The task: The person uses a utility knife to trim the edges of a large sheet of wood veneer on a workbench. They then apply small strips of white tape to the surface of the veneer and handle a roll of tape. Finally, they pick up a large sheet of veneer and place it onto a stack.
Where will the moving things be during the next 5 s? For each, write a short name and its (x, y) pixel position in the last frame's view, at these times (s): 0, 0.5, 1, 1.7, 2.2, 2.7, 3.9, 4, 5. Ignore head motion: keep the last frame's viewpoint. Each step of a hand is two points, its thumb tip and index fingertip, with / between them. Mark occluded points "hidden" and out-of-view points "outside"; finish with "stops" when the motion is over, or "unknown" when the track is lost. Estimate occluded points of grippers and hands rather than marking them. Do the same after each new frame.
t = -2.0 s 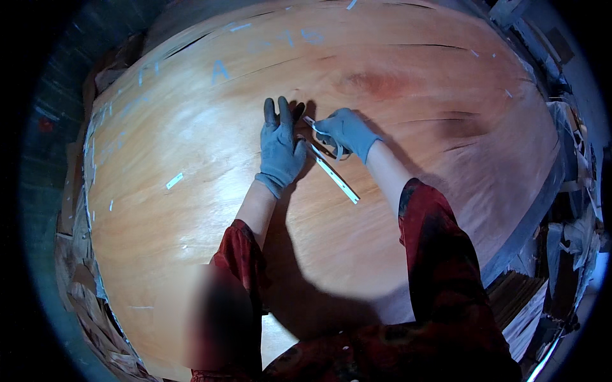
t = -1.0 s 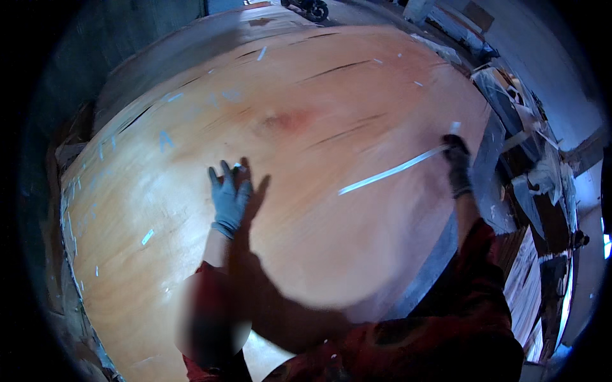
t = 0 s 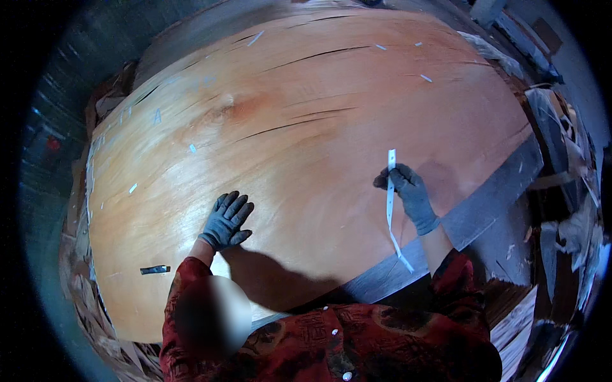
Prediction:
long white tape strip: (390, 212) (349, 160) (357, 164) (379, 143) (377, 136) (382, 137) hidden hidden (273, 74)
left hand: (250, 233)/(252, 205) (252, 237)/(252, 206) (309, 131)/(310, 101) (313, 136)/(326, 125) (337, 111)/(342, 89) (343, 114)/(346, 100) (315, 69)/(317, 55) (315, 69)/(318, 56) (221, 96)/(206, 80)
right hand: (393, 171)/(385, 172) (327, 114)/(323, 122) (319, 118)/(320, 127) (347, 118)/(354, 123) (346, 101)/(353, 110) (351, 106)/(355, 117) (323, 60)/(329, 66) (323, 60)/(327, 66) (276, 74)/(281, 81)

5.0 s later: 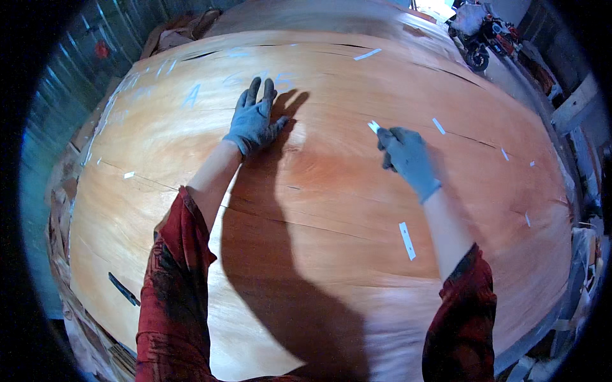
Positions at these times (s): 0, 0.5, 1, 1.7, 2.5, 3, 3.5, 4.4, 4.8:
long white tape strip: (377, 129) (344, 134) (364, 164) (400, 225) (281, 212) (289, 208) (334, 289) outside (407, 380)
left hand: (287, 116)/(275, 82) (289, 120)/(275, 89) (302, 126)/(313, 102) (263, 142)/(257, 104) (259, 232)/(251, 197) (271, 236)/(277, 210) (303, 169)/(278, 136) (274, 211)/(238, 174) (256, 325)/(238, 299)
right hand: (383, 133)/(383, 146) (303, 102)/(311, 114) (319, 112)/(320, 121) (408, 183)/(402, 192) (284, 213)/(307, 217) (306, 207)/(319, 200) (313, 203)/(318, 199) (417, 381)/(404, 381) (420, 371)/(409, 371)

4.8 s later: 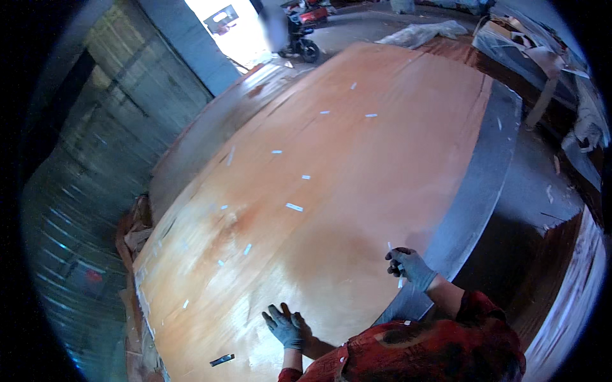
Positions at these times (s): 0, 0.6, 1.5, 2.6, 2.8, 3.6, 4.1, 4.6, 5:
long white tape strip: (395, 265) (398, 244) (394, 224) (398, 226) (399, 226) (404, 225) (411, 219) (370, 237) (364, 285)
left hand: (294, 315)/(272, 307) (298, 314)/(277, 306) (299, 317)/(280, 307) (302, 316)/(276, 308) (301, 316)/(276, 308) (304, 314)/(280, 306) (307, 313)/(284, 305) (308, 308)/(286, 302) (304, 310)/(287, 301)
right hand: (392, 252)/(388, 260) (399, 231)/(393, 235) (403, 207)/(394, 211) (402, 208)/(395, 211) (403, 208)/(396, 211) (407, 206)/(401, 209) (411, 204)/(405, 205) (370, 226)/(365, 231) (368, 277)/(363, 279)

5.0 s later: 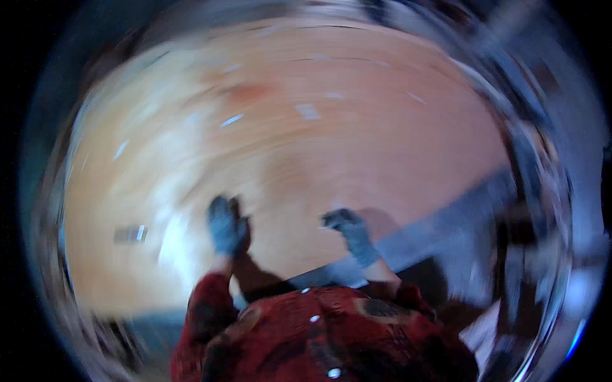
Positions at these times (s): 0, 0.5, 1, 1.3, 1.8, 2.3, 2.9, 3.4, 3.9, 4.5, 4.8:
long white tape strip: (327, 225) (299, 288) (297, 297) (317, 279) (321, 254) (284, 212) (236, 140) hidden hidden hidden hidden
dark utility knife: (131, 233) (131, 233) (131, 233) (131, 233) (131, 233) (131, 233) (131, 233) (115, 235) (112, 251) (98, 361) (91, 352)
left hand: (244, 219)/(233, 199) (229, 240)/(213, 210) (224, 272)/(215, 246) (218, 267)/(205, 246) (223, 317)/(205, 307) (242, 378)/(220, 378) (305, 381)/outside outside outside (114, 358)/(113, 356) (102, 344)/(106, 344)
right hand: (336, 221)/(329, 219) (298, 290)/(290, 289) (297, 289)/(290, 291) (317, 282)/(309, 284) (325, 258)/(320, 252) (277, 205)/(280, 211) (235, 140)/(243, 122) (140, 220)/(135, 208) (123, 230)/(125, 231) (92, 351)/(99, 354) (89, 343)/(93, 343)

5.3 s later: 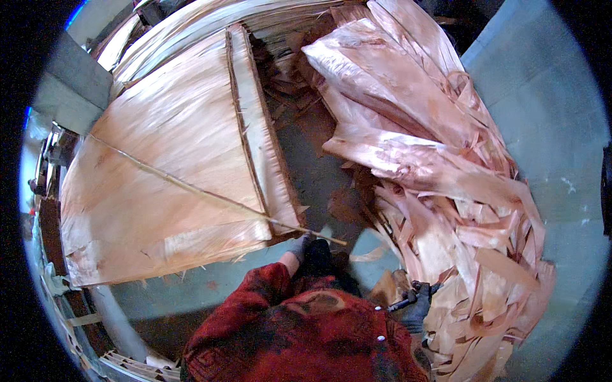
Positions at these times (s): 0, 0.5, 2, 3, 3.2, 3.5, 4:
dark utility knife: (409, 300) (426, 196) (436, 96) (534, 63) (549, 57) (544, 33) (517, 0)
torn pinkish veneer sheet: (382, 81) (382, 81) (399, 69) (457, 20) (478, 26) (485, 20) (454, 34)
left hand: (310, 232)/(311, 238) (261, 213)/(259, 214) (299, 200)/(289, 208) (433, 96)/(416, 100) (453, 88)/(456, 93) (453, 60)/(475, 69) outside
right hand: (427, 284)/(420, 286) (427, 191)/(420, 194) (434, 104)/(437, 108) (525, 65)/(530, 68) (537, 55)/(542, 61) (530, 29)/(534, 36) outside

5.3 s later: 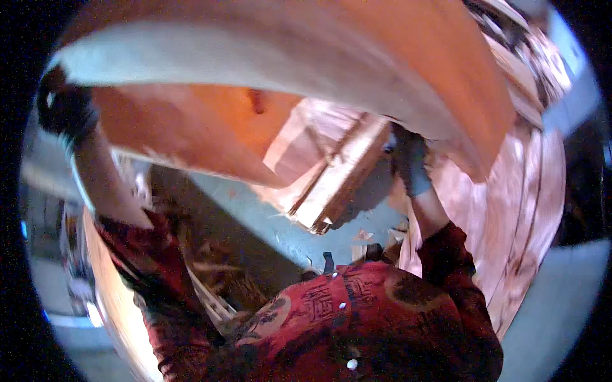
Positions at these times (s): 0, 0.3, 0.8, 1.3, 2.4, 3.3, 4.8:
dark utility knife: (390, 145) (297, 163) (249, 110) hidden (164, 103) (135, 110) (100, 173)
torn pinkish veneer sheet: (277, 81) (118, 173) (117, 147) (139, 126) (123, 102) (124, 188) (109, 170)
right hand: (387, 137)/(386, 127) (292, 124)/(290, 110) (255, 78)/(248, 78) (193, 68)/(189, 70) (167, 84)/(165, 85) (133, 113)/(134, 116) (102, 168)/(100, 171)

